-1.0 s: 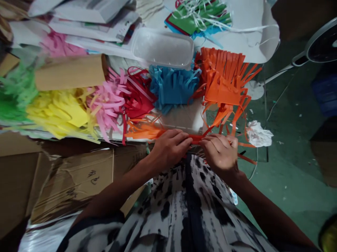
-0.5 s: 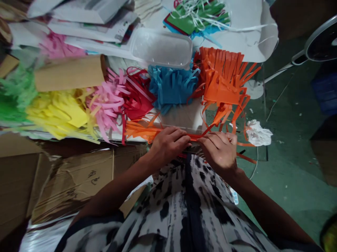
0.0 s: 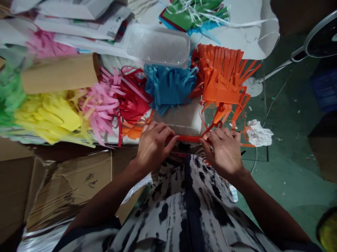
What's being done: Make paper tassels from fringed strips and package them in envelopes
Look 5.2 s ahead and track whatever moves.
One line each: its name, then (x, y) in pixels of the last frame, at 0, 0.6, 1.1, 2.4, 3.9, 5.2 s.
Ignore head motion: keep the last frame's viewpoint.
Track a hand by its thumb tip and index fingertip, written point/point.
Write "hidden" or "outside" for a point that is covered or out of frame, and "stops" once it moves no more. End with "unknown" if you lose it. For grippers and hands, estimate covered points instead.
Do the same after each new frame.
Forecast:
orange fringed paper strip: (188, 139) (190, 139) (195, 139) (189, 138) (186, 172) (184, 166)
left hand: (177, 136)/(173, 138) (179, 142)/(186, 141) (188, 144)/(191, 142) (176, 133)/(183, 128) (195, 172)/(194, 170) (204, 150)/(199, 138)
right hand: (202, 138)/(205, 140) (206, 143)/(198, 140) (209, 147)/(203, 143) (205, 137)/(207, 137) (208, 158)/(205, 159) (211, 138)/(208, 146)

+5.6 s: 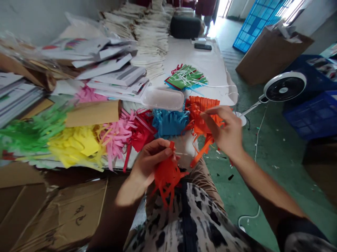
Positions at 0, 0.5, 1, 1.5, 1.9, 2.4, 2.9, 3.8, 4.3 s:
orange fringed paper strip: (167, 171) (162, 161) (161, 168) (172, 179) (176, 177) (176, 179) (178, 184) (179, 180) (182, 179)
left hand: (173, 151)/(170, 151) (168, 141)/(169, 141) (168, 147)/(168, 149) (183, 162)/(184, 164) (189, 170)/(190, 170) (189, 173)/(190, 174) (193, 179)/(194, 177) (198, 178)/(198, 175) (195, 174)/(198, 173)
right hand: (204, 115)/(199, 118) (175, 104)/(173, 106) (175, 139)/(173, 139) (189, 158)/(190, 155) (198, 166)/(198, 165) (200, 174)/(199, 179) (200, 174)/(201, 177) (201, 175)/(202, 177) (204, 173)/(205, 177)

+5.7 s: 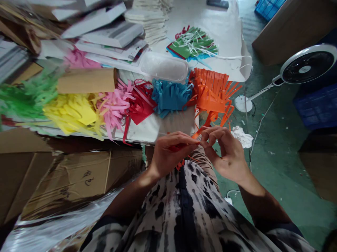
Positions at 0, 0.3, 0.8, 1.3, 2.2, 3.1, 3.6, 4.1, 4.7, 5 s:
orange fringed paper strip: (180, 148) (180, 153) (181, 150) (184, 152) (182, 145) (191, 150) (215, 135) (251, 77) (237, 97) (237, 97)
orange fringed paper strip: hidden hidden hidden hidden hidden hidden hidden (216, 98) (221, 93) (223, 92)
left hand: (199, 148)/(201, 144) (199, 145)/(200, 142) (200, 145)/(202, 145) (200, 146)/(202, 145) (201, 148)/(199, 142) (199, 148)/(197, 154) (210, 138)/(201, 148) (212, 106)/(211, 110) (216, 83)/(214, 81) (217, 85)/(217, 85)
right hand: (205, 144)/(211, 147) (204, 143)/(210, 143) (206, 146)/(212, 147) (207, 147)/(211, 150) (208, 143)/(212, 145) (218, 138)/(216, 140) (257, 113)/(246, 117) (265, 87)/(262, 73) (226, 118)/(223, 110) (233, 94)/(232, 86)

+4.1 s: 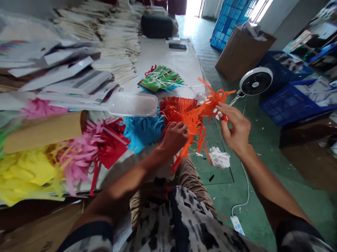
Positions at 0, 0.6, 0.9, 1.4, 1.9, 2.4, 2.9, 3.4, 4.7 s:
orange fringed paper strip: (213, 103) (209, 119) stops
orange fringed paper strip: (189, 125) (189, 123) (190, 122) (187, 119) (188, 118) (109, 71) (122, 188) (131, 197) (157, 167)
left hand: (186, 133)/(187, 136) (183, 115)/(181, 113) (184, 116)/(184, 116) (181, 109)/(181, 111) (182, 104)/(182, 105) (68, 52)/(72, 48) (94, 176)/(113, 145) (128, 184)/(110, 130) (111, 167)/(122, 150)
right hand: (220, 118)/(214, 108) (201, 142)/(197, 134) (198, 124)/(196, 117) (192, 107)/(188, 105) (197, 118)/(193, 118) (195, 120)/(189, 113) (140, 164)/(128, 163) (142, 169)/(145, 168) (172, 186)/(168, 188)

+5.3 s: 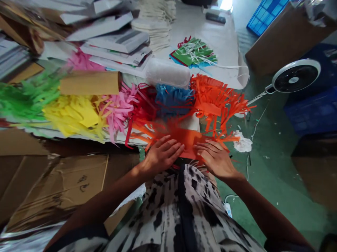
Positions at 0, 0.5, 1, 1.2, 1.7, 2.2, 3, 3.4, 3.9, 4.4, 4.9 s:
orange fringed paper strip: (186, 142) (186, 139) (186, 139) (187, 138) (190, 139) (184, 135) (186, 148) (183, 147) (183, 146) (186, 143) (183, 145)
left hand: (175, 152)/(186, 150) (177, 140)/(176, 139) (178, 134)/(173, 136) (177, 133)/(173, 135) (183, 135)/(188, 136) (173, 147)/(180, 143) (179, 157)/(187, 152) (175, 151)/(175, 150) (173, 142)/(168, 144) (176, 147)/(185, 146) (170, 151)/(178, 150)
right hand: (202, 154)/(195, 153) (199, 143)/(200, 147) (197, 138)/(201, 144) (197, 137)/(201, 144) (198, 147)/(192, 139) (195, 150)/(189, 145) (194, 159)/(190, 151) (197, 154)/(194, 152) (195, 147)/(198, 150) (195, 152)/(185, 148) (202, 154)/(196, 149)

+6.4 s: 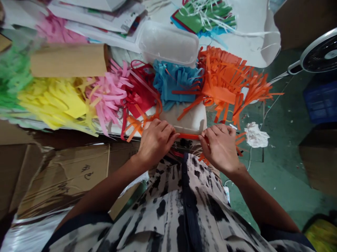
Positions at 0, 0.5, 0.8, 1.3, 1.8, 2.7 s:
orange fringed paper strip: (188, 137) (189, 137) (181, 136) (191, 137) (190, 136) (189, 137)
left hand: (178, 134)/(173, 135) (185, 140)/(189, 140) (157, 136)/(162, 136) (186, 136)/(185, 137) (183, 134)/(177, 134) (179, 146)/(187, 141)
right hand: (201, 136)/(204, 139) (199, 141)/(191, 140) (208, 143)/(199, 141) (200, 140)/(197, 139) (200, 136)/(201, 138) (201, 141)/(192, 137)

